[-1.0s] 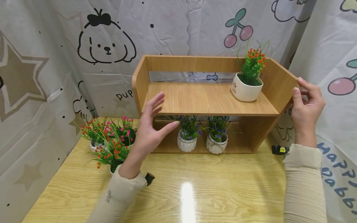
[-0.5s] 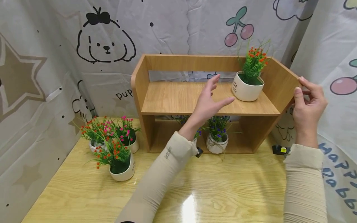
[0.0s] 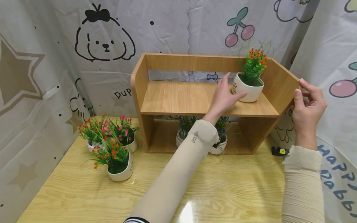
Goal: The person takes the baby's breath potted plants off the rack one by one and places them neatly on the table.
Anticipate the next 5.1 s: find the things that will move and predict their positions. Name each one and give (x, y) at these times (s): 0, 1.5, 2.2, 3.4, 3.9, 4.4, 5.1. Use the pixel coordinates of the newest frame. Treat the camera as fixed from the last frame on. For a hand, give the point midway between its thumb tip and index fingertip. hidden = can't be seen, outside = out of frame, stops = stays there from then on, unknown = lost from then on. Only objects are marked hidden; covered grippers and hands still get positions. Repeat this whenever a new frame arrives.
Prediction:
orange-flowered plant in white lettered pot: (249, 82) (258, 85) (268, 90) (263, 89) (258, 91) (246, 104) (215, 124)
left hand: (236, 83) (244, 86) (254, 96) (253, 92) (249, 94) (237, 107) (208, 126)

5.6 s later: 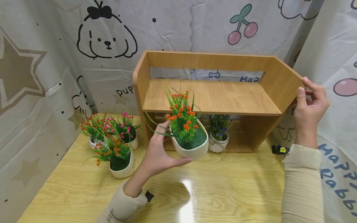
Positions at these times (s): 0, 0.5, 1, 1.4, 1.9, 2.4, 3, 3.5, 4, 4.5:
orange-flowered plant in white lettered pot: (188, 134) (139, 142) (85, 144) (67, 140) (68, 139) (73, 146) (79, 150) (86, 156) (88, 160) (88, 162)
left hand: (182, 138) (142, 150) (94, 150) (76, 148) (75, 145) (78, 150) (84, 153) (88, 159) (89, 163) (87, 163)

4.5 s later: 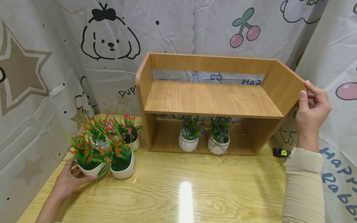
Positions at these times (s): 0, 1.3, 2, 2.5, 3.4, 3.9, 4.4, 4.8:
left hand: (88, 163) (74, 156) (117, 141) (177, 138) (187, 135) stops

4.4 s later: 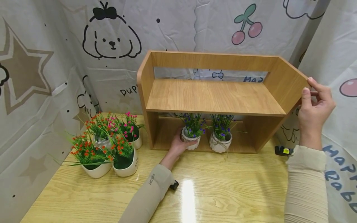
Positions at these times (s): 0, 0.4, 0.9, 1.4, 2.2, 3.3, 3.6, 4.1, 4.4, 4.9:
purple-flowered plant in white ribbed pot: (192, 134) (192, 134) (192, 134) (191, 135) (184, 139) (172, 149) (168, 153) (165, 156) (163, 157) (163, 159)
left hand: (190, 132) (191, 133) (191, 133) (190, 133) (184, 138) (172, 148) (169, 150) (164, 154) (163, 155) (164, 158)

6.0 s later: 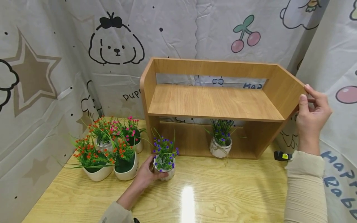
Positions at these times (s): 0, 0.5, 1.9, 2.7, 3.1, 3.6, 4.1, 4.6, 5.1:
left hand: (164, 161) (156, 145) (155, 80) stops
right hand: (300, 90) (301, 89) (233, 137) (225, 142) (223, 142) (222, 140) (221, 140) (220, 140) (220, 143)

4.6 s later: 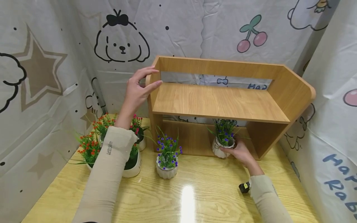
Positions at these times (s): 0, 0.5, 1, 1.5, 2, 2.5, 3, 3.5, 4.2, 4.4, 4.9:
purple-flowered plant in white pot with twine: (224, 141) (224, 143) (221, 148) (214, 154) (205, 159) (201, 162) (199, 165) stops
right hand: (223, 140) (223, 143) (221, 146) (214, 153) (206, 158) (202, 162) (199, 165) stops

